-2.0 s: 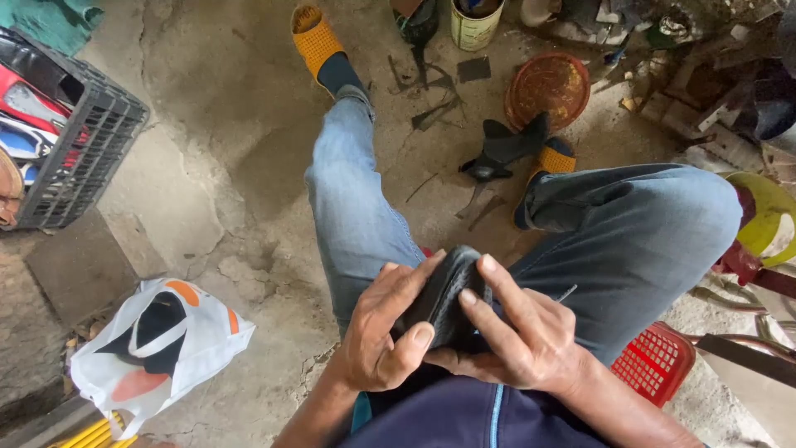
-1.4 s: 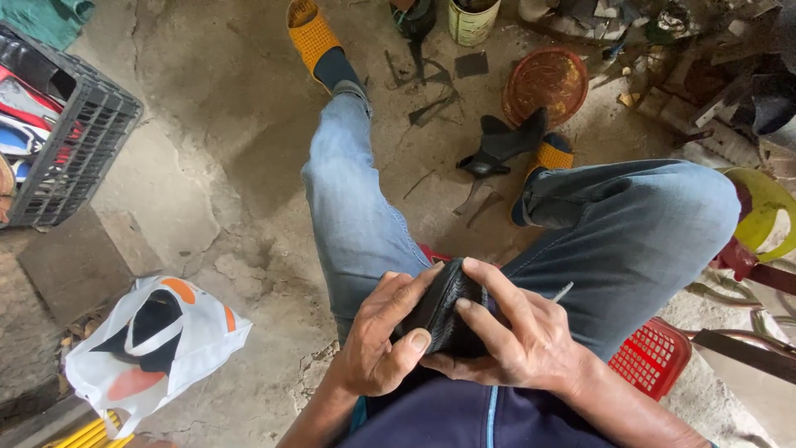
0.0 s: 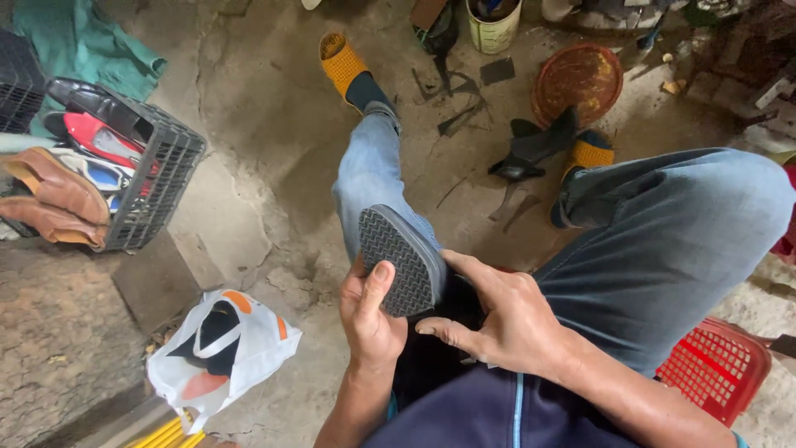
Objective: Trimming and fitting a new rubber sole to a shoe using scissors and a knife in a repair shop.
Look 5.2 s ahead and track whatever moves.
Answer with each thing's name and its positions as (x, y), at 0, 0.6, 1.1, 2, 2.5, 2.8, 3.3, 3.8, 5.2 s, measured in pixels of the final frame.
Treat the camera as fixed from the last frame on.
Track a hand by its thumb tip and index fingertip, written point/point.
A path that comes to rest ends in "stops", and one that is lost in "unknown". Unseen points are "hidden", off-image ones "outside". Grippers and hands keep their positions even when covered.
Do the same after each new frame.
black high-heeled shoe with treaded sole: (413, 271) (419, 270) (435, 252) (469, 222) (451, 120) (435, 18) outside outside hidden
black high-heeled shoe: (537, 147) (537, 147) (537, 147) (537, 147) (537, 147) (537, 147) hidden hidden (512, 132)
gray treaded rubber half sole: (479, 361) (507, 350) (520, 332) (557, 311) (582, 190) (696, 57) (714, 32) (733, 17) (646, 32)
left hand: (385, 266)/(392, 233) (394, 258)/(394, 241) (419, 243)/(415, 221) (466, 209)/(424, 150) (452, 142)/(425, 112) (440, 35)/(419, 24) unknown
right hand: (423, 332)/(443, 253) (436, 300)/(431, 256) (439, 277)/(431, 246) (489, 231)/(483, 223) (499, 105)/(496, 95) outside outside outside outside

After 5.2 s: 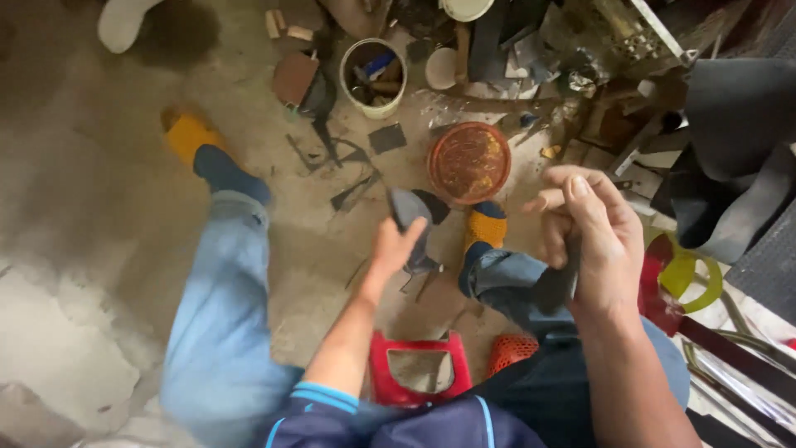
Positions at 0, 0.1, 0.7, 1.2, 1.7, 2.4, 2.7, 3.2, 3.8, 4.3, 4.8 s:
black high-heeled shoe: (414, 230) (390, 247) outside outside outside outside outside outside outside outside outside
gray treaded rubber half sole: (557, 280) (548, 284) (428, 382) outside outside outside outside outside outside outside outside
left hand: (423, 221)/(414, 232) (383, 228)/(372, 240) outside/(395, 415) outside/(370, 435) outside outside outside outside outside outside outside
right hand: (573, 180)/(549, 179) (570, 177)/(544, 176) (458, 306)/(432, 318) outside outside outside outside outside outside outside outside

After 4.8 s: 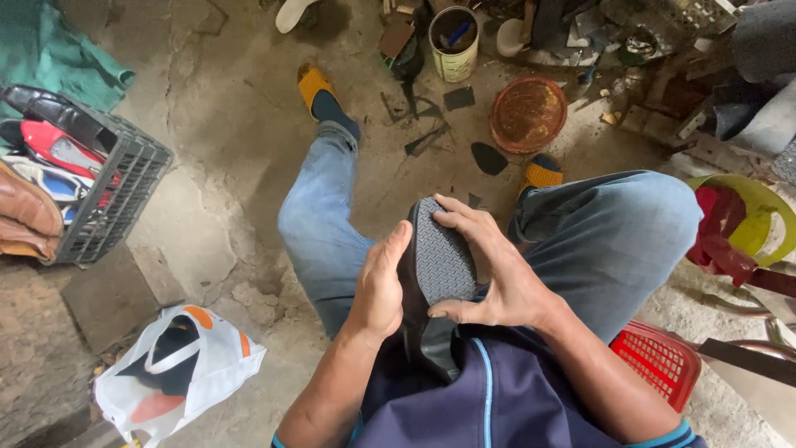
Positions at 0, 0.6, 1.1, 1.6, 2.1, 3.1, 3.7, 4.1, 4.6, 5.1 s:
black high-heeled shoe: (427, 299) (406, 278) (410, 284) (411, 287) (414, 288) (429, 295) (422, 306) (427, 314) (433, 316) (441, 317)
gray treaded rubber half sole: (444, 255) (385, 232) (389, 241) (392, 245) (406, 244) (446, 275) (439, 256) (447, 296) (455, 330) (454, 301)
left hand: (405, 218)/(444, 231) (387, 225)/(381, 204) (387, 237)/(387, 188) (387, 248)/(391, 190) (408, 244)/(407, 211) (457, 292)/(447, 234) (407, 236)/(434, 215) (421, 300)/(443, 235) (425, 344)/(470, 281) (436, 331)/(446, 243)
right hand: (428, 313)/(439, 210) (447, 303)/(455, 198) (442, 285)/(428, 241) (431, 291)/(429, 247) (458, 297)/(467, 225) (440, 327)/(458, 249) (441, 311)/(427, 210) (444, 344)/(459, 266) (449, 364)/(475, 321) (445, 350)/(457, 269)

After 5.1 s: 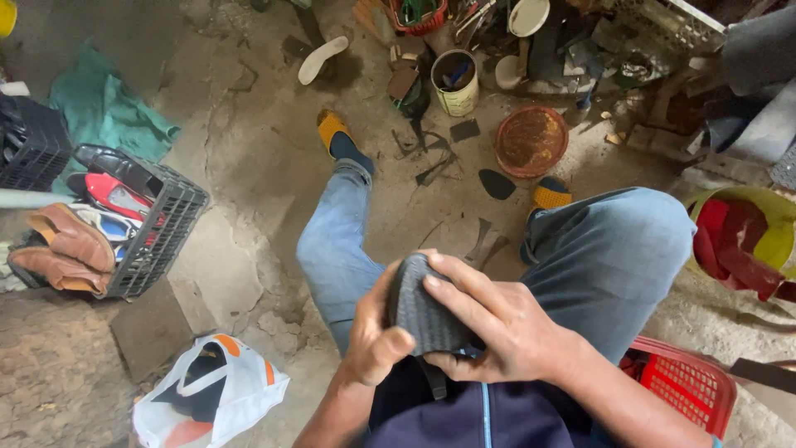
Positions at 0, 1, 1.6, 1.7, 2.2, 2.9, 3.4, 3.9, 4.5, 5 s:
black high-heeled shoe: (420, 324) (416, 316) (422, 314) (422, 313) (422, 317) (419, 319) (413, 325) (409, 331) (411, 311) (440, 325)
gray treaded rubber half sole: (432, 309) (387, 291) (392, 286) (392, 286) (392, 287) (394, 280) (390, 288) (386, 295) (423, 299) (460, 329)
left hand: (409, 333)/(428, 258) (374, 293)/(372, 240) (382, 286)/(378, 235) (383, 285)/(377, 234) (385, 284)/(379, 233) (390, 275)/(388, 234) (385, 285)/(385, 244) (380, 292)/(382, 255) (438, 315)/(418, 266) (426, 321)/(457, 272)
right hand: (429, 356)/(432, 279) (419, 342)/(418, 263) (433, 329)/(424, 256) (434, 326)/(425, 256) (458, 306)/(423, 256) (434, 301)/(420, 267) (429, 310)/(414, 279) (432, 327)/(414, 290) (437, 358)/(430, 291) (463, 376)/(469, 313)

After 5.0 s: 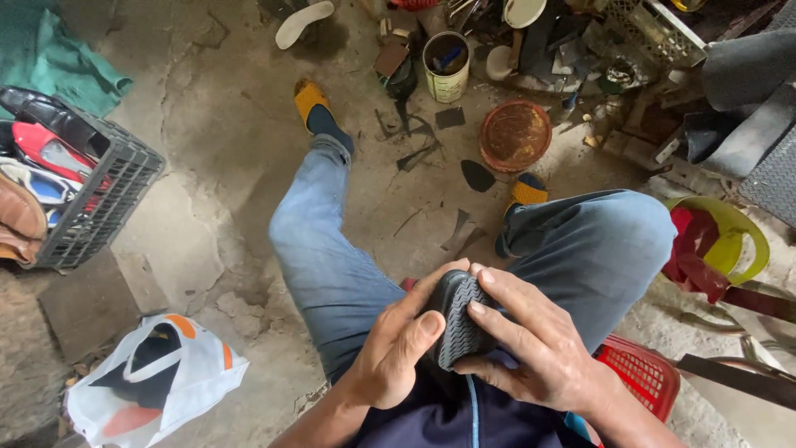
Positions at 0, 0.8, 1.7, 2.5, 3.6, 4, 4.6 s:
black high-heeled shoe: (443, 317) (430, 312) (435, 338) (407, 361) (380, 278) (383, 256) (398, 260)
gray treaded rubber half sole: (464, 322) (447, 286) (462, 350) (356, 332) (344, 257) (358, 223) (390, 217)
left hand: (436, 313)/(463, 263) (416, 259)/(446, 236) (432, 350)/(462, 295) (326, 323)/(322, 255) (320, 254)/(333, 193) (337, 203)/(354, 170) (387, 198)/(389, 189)
right hand: (459, 370)/(474, 306) (447, 333)/(447, 256) (454, 390)/(470, 346) (405, 409)/(431, 277) (395, 316)/(399, 265) (397, 271)/(406, 237) (424, 255)/(422, 210)

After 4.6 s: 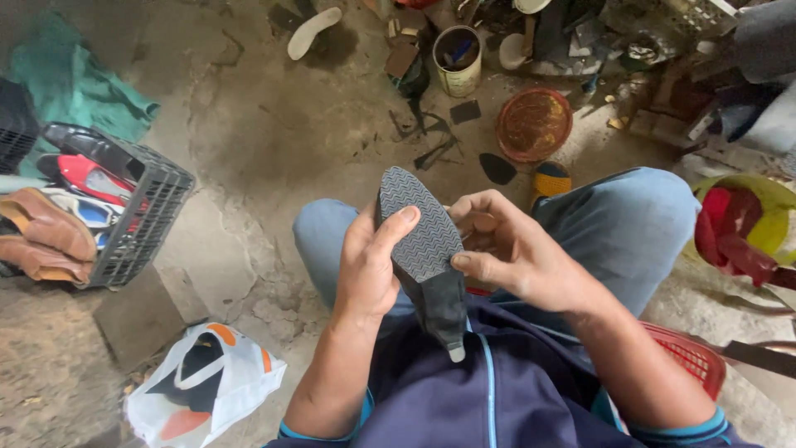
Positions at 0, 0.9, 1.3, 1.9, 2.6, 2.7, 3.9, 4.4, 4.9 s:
black high-heeled shoe: (429, 268) (433, 279) (427, 279) (427, 303) (423, 309) (424, 310) (461, 318) (429, 274) (427, 228)
gray treaded rubber half sole: (418, 227) (429, 237) (433, 242) (445, 271) (441, 270) (443, 269) (489, 272) (520, 221) (577, 57)
left hand: (414, 209)/(415, 199) (428, 221)/(429, 207) (444, 236)/(439, 212) (453, 257)/(457, 237) (413, 262)/(444, 232) (421, 262)/(444, 232) (461, 253)/(462, 219) (400, 220)/(392, 202) (421, 163)/(416, 175)
right hand: (454, 262)/(449, 217) (465, 281)/(454, 220) (474, 281)/(451, 223) (467, 312)/(437, 247) (453, 311)/(432, 251) (455, 318)/(435, 249) (494, 315)/(485, 243) (521, 247)/(548, 187) (557, 73)/(565, 75)

